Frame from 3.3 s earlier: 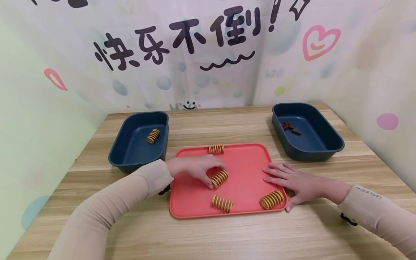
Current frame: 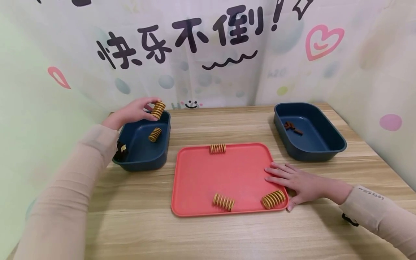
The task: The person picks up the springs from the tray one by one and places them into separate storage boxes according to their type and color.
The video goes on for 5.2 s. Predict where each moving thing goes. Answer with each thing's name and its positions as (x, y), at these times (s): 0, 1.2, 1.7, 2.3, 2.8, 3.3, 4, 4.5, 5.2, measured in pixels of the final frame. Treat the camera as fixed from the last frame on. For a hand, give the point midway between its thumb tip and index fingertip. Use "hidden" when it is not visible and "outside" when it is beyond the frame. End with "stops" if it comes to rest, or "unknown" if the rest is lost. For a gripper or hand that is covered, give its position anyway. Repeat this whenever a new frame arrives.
yellow coil spring: (158, 110) (148, 122) (147, 123) (147, 131) (147, 133) (139, 133) stops
left hand: (159, 110) (148, 122) (147, 125) (146, 133) (145, 135) (143, 124) (187, 124) (214, 161) (225, 199)

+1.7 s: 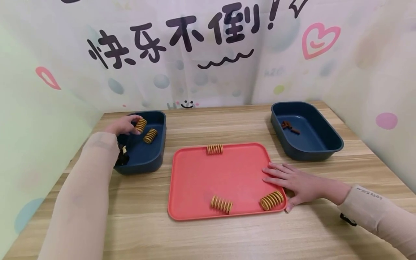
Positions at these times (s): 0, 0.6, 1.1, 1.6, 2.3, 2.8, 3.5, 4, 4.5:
yellow coil spring: (140, 126) (141, 133) (140, 136) (132, 136) stops
left hand: (141, 126) (141, 134) (140, 136) (137, 125) (183, 125) (211, 163) (222, 202) (221, 206) (221, 210)

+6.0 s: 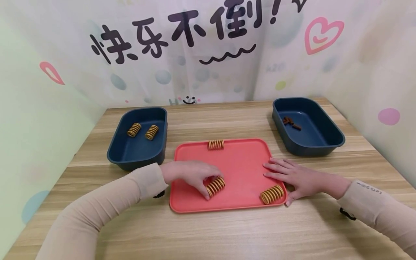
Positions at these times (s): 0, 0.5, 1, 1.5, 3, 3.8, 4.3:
yellow coil spring: (215, 186) (213, 181) (201, 158) (175, 125) (147, 117) (142, 126) (143, 129)
left hand: (216, 188) (215, 183) (202, 161) (177, 127) (149, 118) (144, 128) (144, 131)

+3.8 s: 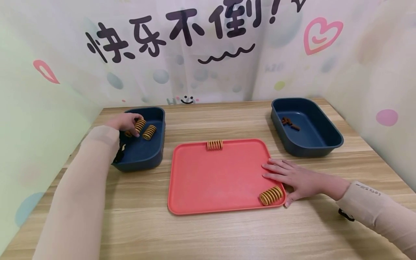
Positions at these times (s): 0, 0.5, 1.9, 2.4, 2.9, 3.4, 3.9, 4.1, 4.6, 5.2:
left hand: (141, 128) (141, 131) (165, 114) (205, 134) (214, 144) (216, 147) (220, 151) (219, 151) (217, 152) (213, 149)

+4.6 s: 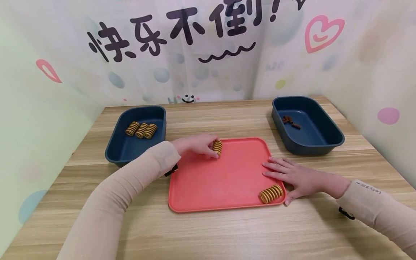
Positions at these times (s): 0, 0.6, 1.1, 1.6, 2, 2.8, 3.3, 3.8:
yellow coil spring: (217, 148) (212, 146) (203, 132) (192, 123) (182, 120) (161, 115) (152, 123) (150, 134)
left hand: (218, 151) (213, 147) (204, 134) (193, 124) (183, 120) (163, 115) (153, 123) (152, 134)

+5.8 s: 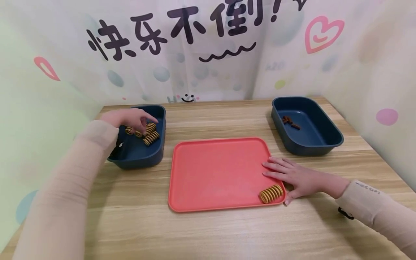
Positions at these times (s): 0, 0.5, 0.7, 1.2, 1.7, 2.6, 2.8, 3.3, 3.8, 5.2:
yellow coil spring: (271, 194) (271, 194) (271, 194) (271, 194) (271, 194) (271, 194) (271, 193) (265, 192) (261, 191) (218, 159)
left hand: (152, 128) (176, 122) (187, 125) (225, 152) (251, 178) (270, 193) (271, 194) (264, 193) (259, 193) (219, 160)

